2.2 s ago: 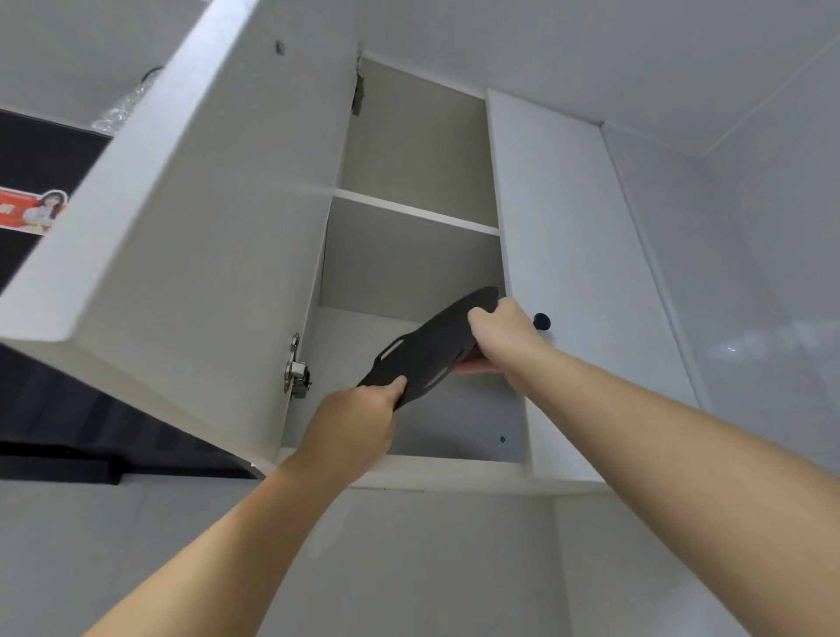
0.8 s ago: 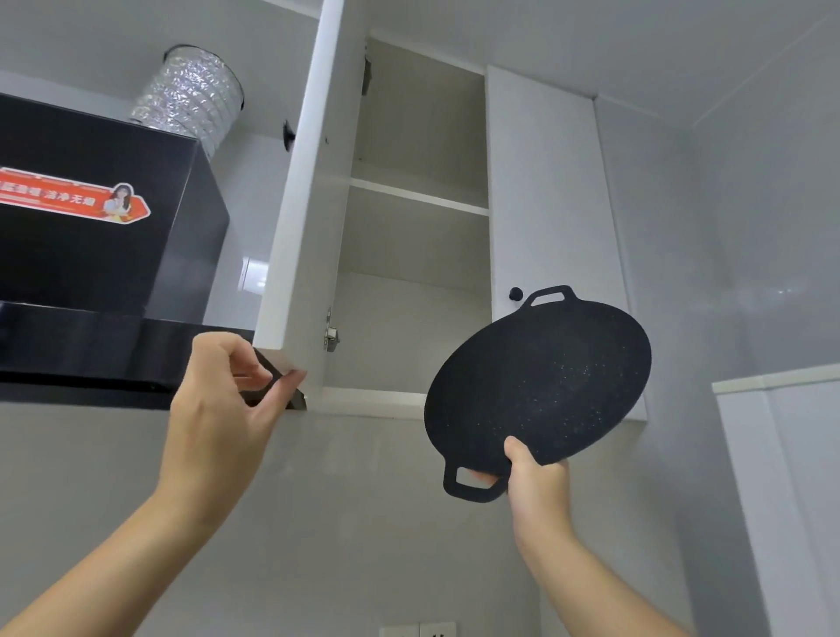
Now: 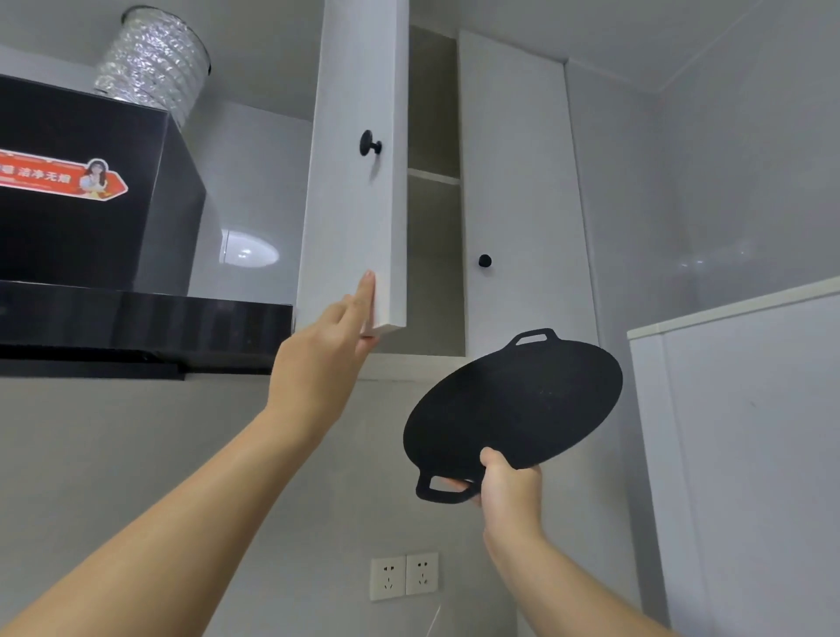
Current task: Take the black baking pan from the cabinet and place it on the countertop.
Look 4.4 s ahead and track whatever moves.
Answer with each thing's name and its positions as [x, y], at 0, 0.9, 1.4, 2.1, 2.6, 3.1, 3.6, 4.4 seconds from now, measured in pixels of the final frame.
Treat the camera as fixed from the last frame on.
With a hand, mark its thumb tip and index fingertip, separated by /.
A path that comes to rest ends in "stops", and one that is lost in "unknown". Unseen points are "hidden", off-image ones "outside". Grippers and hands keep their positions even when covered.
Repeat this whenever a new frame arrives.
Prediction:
black round baking pan: [513, 410] [501, 455] [498, 443] [482, 442] [400, 486] [151, 604] outside outside
white cabinet door with black knob: [357, 158] [392, 208] [383, 235] [381, 256] [381, 256] [381, 256] hidden hidden
left hand: [367, 346]/[359, 286] [379, 377]/[414, 360] [380, 384]/[408, 362] [376, 415]/[396, 392] [304, 484]/[287, 489] outside outside unknown
right hand: [481, 450]/[489, 435] [480, 484]/[489, 472] [474, 463]/[477, 453] [467, 465]/[468, 453] [412, 526]/[404, 508] outside/[171, 633] outside outside

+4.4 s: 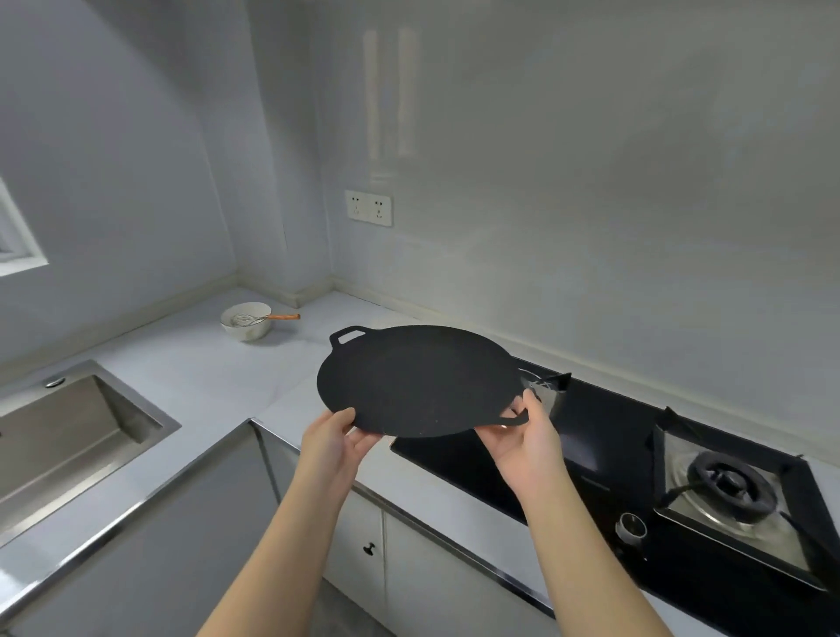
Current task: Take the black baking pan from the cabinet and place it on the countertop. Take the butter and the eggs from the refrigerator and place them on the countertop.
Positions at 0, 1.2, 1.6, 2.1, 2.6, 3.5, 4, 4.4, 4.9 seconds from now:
black round baking pan: [420, 381] [330, 369] [334, 356] [336, 347] [328, 342] [328, 342] hidden hidden hidden
left hand: [355, 415]/[362, 399] [289, 382]/[294, 374] [291, 379]/[292, 376] [287, 366]/[292, 363] [290, 358]/[290, 361] [433, 415]/[439, 416] outside outside unknown
right hand: [518, 390]/[496, 382] [361, 390]/[359, 389] [367, 379]/[367, 382] [371, 371]/[373, 373] [362, 360]/[374, 364] [494, 432]/[495, 418] outside unknown

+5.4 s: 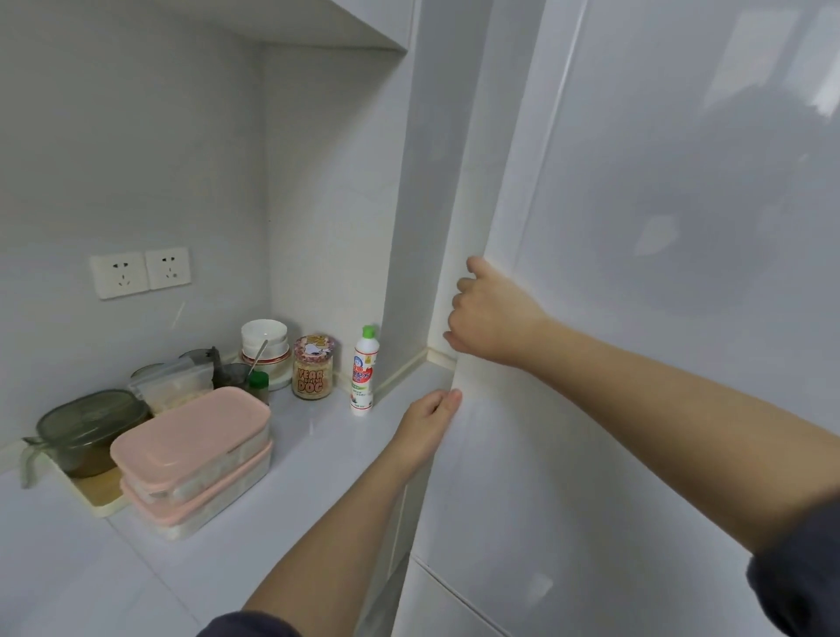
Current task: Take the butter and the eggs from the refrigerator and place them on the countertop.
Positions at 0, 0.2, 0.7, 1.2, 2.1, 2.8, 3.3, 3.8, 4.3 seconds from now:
white upper refrigerator door: [669, 328] [671, 324] [681, 346] [810, 511] hidden hidden hidden hidden hidden
left hand: [462, 387]/[452, 420] [461, 387]/[455, 418] [431, 437]/[419, 472] [400, 621]/outside unknown
right hand: [471, 328]/[492, 338] [475, 324]/[489, 328] [459, 346]/[466, 365] [398, 468]/[435, 512] unknown

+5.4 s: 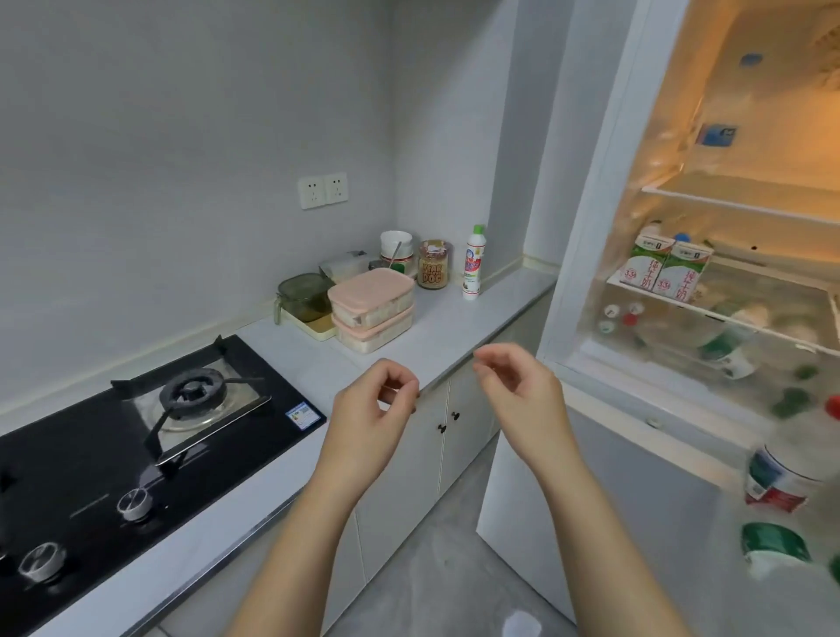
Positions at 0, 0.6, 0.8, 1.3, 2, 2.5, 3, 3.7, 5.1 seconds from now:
gold and blue butter packet: hidden hidden hidden outside outside outside outside [829, 248] [399, 259]
gold and blue butter packet: hidden hidden hidden outside outside outside outside outside [434, 246]
left hand: [409, 387]/[418, 391] [572, 274]/[572, 271] [656, 275]/[658, 268] outside outside outside outside [817, 272]/outside [390, 255]/[400, 243]
right hand: [476, 365]/[471, 356] [626, 267]/[617, 252] [704, 262]/[697, 246] outside outside outside outside outside [435, 249]/[427, 243]

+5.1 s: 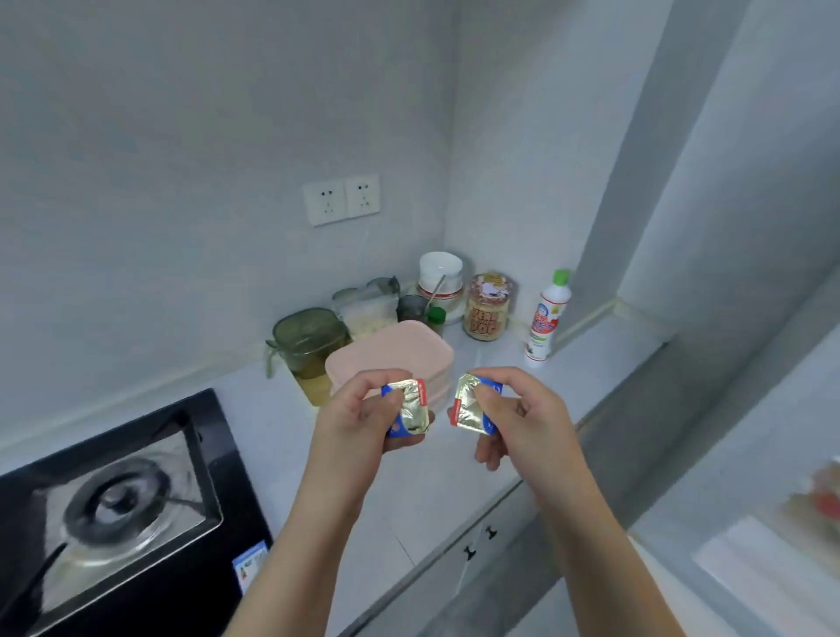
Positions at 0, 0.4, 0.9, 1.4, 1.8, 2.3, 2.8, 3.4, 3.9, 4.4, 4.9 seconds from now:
gold and blue butter packet: [406, 407] [262, 498] outside hidden hidden hidden hidden hidden hidden hidden hidden
gold and blue butter packet: [476, 405] [342, 447] [60, 595] outside hidden hidden hidden hidden hidden hidden hidden
left hand: [389, 394]/[410, 378] [249, 504]/[255, 464] outside unknown
right hand: [480, 392]/[464, 383] [352, 441]/[323, 427] [76, 618]/[5, 585] unknown

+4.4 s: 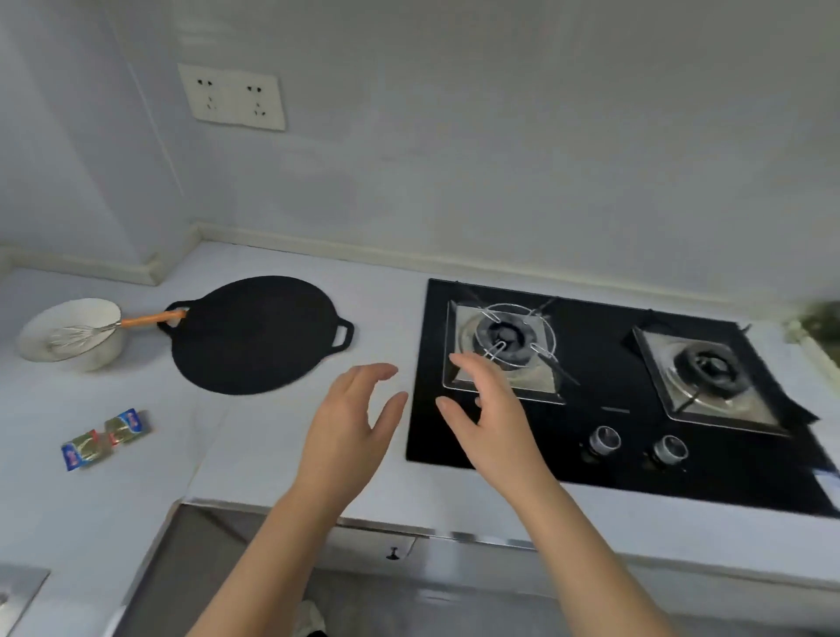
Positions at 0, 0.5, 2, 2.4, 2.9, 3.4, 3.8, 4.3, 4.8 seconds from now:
left hand: [402, 392]/[398, 365] [743, 460]/[737, 422] unknown
right hand: [438, 395]/[447, 351] [779, 480]/[799, 430] unknown

